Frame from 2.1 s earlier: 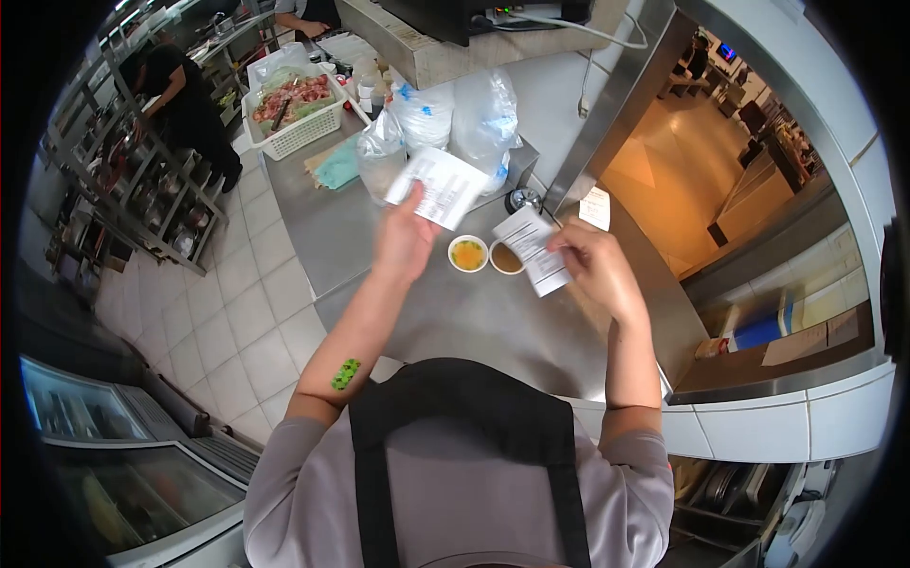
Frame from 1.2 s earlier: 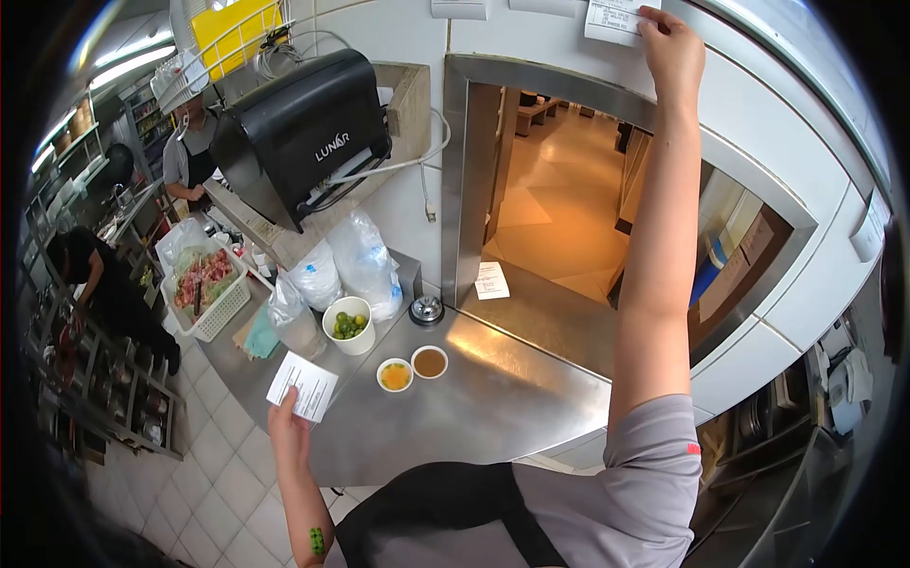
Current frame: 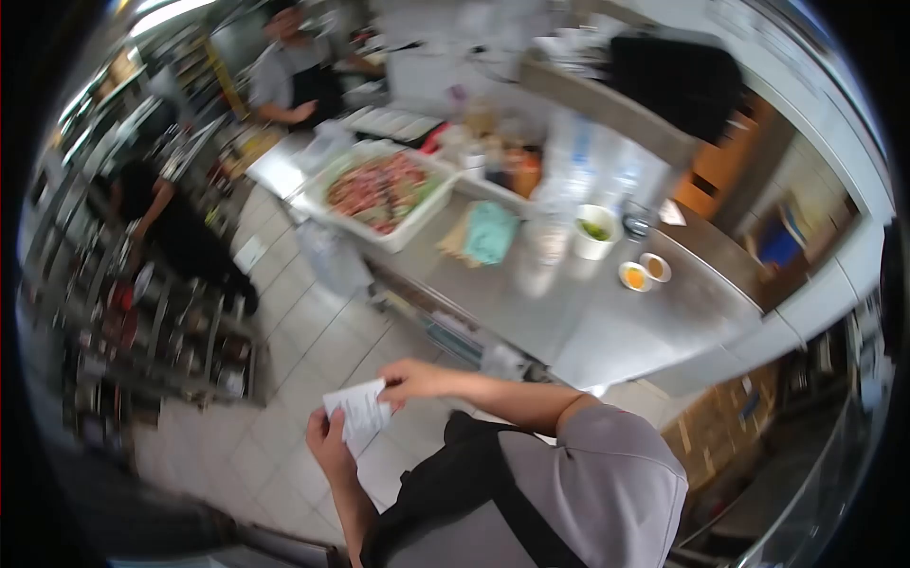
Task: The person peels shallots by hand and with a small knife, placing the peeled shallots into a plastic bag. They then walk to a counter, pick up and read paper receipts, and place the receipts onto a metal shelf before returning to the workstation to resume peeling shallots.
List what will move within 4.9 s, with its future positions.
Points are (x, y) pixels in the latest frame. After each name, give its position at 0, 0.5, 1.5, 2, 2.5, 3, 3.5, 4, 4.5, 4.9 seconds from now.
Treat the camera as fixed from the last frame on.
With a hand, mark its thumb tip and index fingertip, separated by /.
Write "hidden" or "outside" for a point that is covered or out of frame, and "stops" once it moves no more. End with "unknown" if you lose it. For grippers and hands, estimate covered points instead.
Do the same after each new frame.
wide printed paper receipt: (358, 409) (206, 260) (243, 85) (284, 17) outside hidden hidden hidden hidden hidden
left hand: (337, 412)/(336, 407) (174, 358)/(175, 356) (209, 215)/(213, 216) (228, 169)/(231, 170) (251, 129)/(253, 130) (259, 121)/(261, 122) (255, 161)/(256, 166) (289, 187)/(296, 184) (342, 184)/(346, 179) (340, 176)/(343, 171)
right hand: (381, 400)/(383, 399) (221, 257)/(225, 255) (246, 92)/(249, 94) (287, 21)/(290, 20) outside (309, 15)/(312, 16) (245, 180)/(248, 181) (258, 221)/(261, 221) (348, 195)/(352, 191) (381, 195)/(390, 181)

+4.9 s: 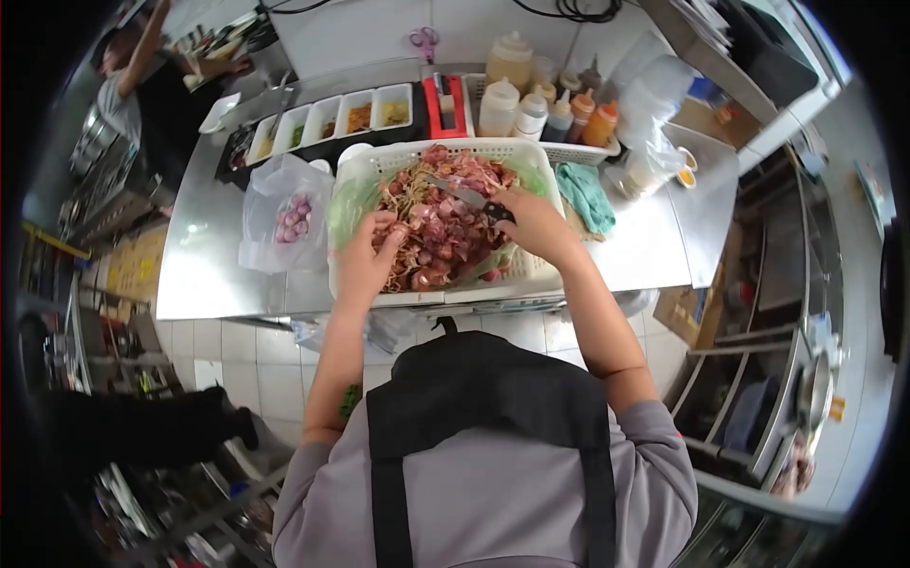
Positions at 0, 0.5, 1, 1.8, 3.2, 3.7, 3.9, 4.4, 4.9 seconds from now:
small black-handled knife: (475, 200) (497, 204) (457, 223) (462, 206) (441, 218) (434, 223) (429, 221) (444, 217) (440, 219)
small purple shallot: (394, 231) (412, 229) (426, 226) (438, 214) (417, 224) (414, 230) (417, 230) (433, 225) (423, 228)
left hand: (405, 237)/(397, 226) (403, 229)/(411, 211) (416, 215)/(421, 202) (424, 219)/(430, 204) (411, 221)/(408, 202) (412, 225)/(413, 207) (414, 223)/(418, 206) (429, 226)/(432, 203) (416, 224)/(411, 209)
right hand: (504, 228)/(499, 202) (515, 220)/(495, 205) (475, 235)/(460, 208) (463, 215)/(452, 197) (456, 232)/(442, 207) (446, 233)/(433, 210) (448, 232)/(437, 213) (455, 223)/(447, 208) (459, 225)/(447, 200)

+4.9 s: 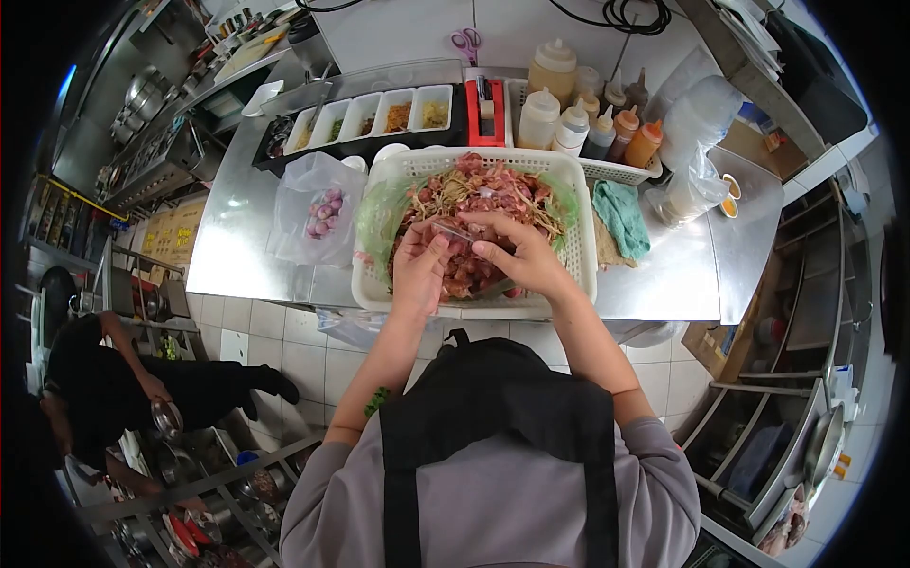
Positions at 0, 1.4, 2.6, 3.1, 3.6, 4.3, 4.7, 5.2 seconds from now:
small black-handled knife: (462, 236) (461, 237) (464, 232) (475, 219) (455, 236) (479, 216) (458, 235) (468, 231)
left hand: (438, 237)/(435, 220) (443, 241)/(445, 214) (461, 242)/(455, 216) (455, 245)/(455, 223) (431, 238)/(427, 229) (442, 238)/(440, 220) (435, 239)/(431, 226) (441, 239)/(440, 219)
right hand: (479, 244)/(469, 218) (474, 251)/(464, 218) (474, 241)/(475, 239) (487, 228)/(482, 227) (466, 254)/(455, 218) (487, 227)/(483, 207) (469, 248)/(457, 223) (480, 242)/(470, 212)

